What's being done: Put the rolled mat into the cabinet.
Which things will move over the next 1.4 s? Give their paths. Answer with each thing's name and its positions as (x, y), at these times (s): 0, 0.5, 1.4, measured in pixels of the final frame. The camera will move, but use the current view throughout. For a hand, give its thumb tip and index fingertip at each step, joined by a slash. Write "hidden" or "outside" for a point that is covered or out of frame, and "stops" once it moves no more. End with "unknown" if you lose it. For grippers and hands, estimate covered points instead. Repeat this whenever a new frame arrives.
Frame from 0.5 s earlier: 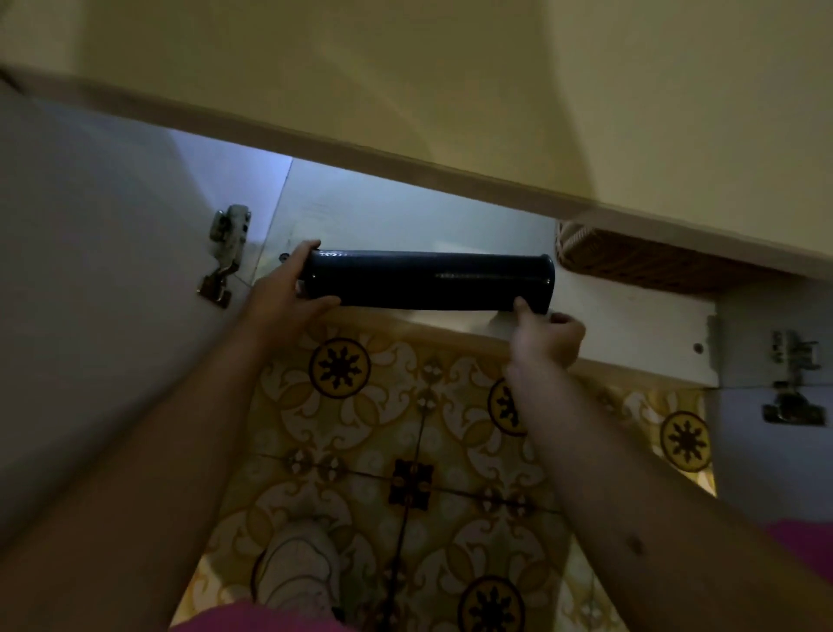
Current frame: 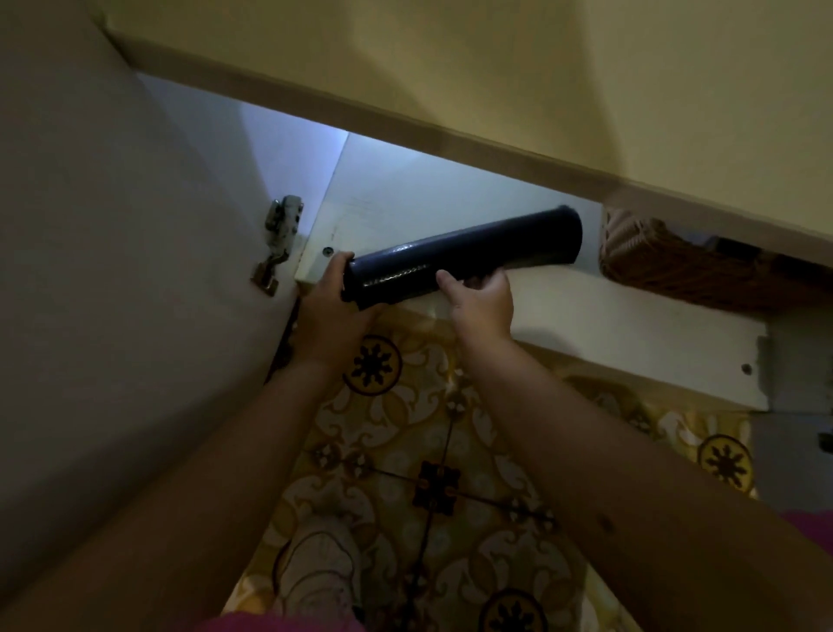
black rolled mat: (462, 254) (372, 207) (354, 188)
left hand: (390, 299)/(368, 261) (369, 284)/(330, 259) (343, 263)/(300, 266)
right hand: (438, 271)/(476, 259) (371, 228)/(405, 198) (345, 250)/(380, 217)

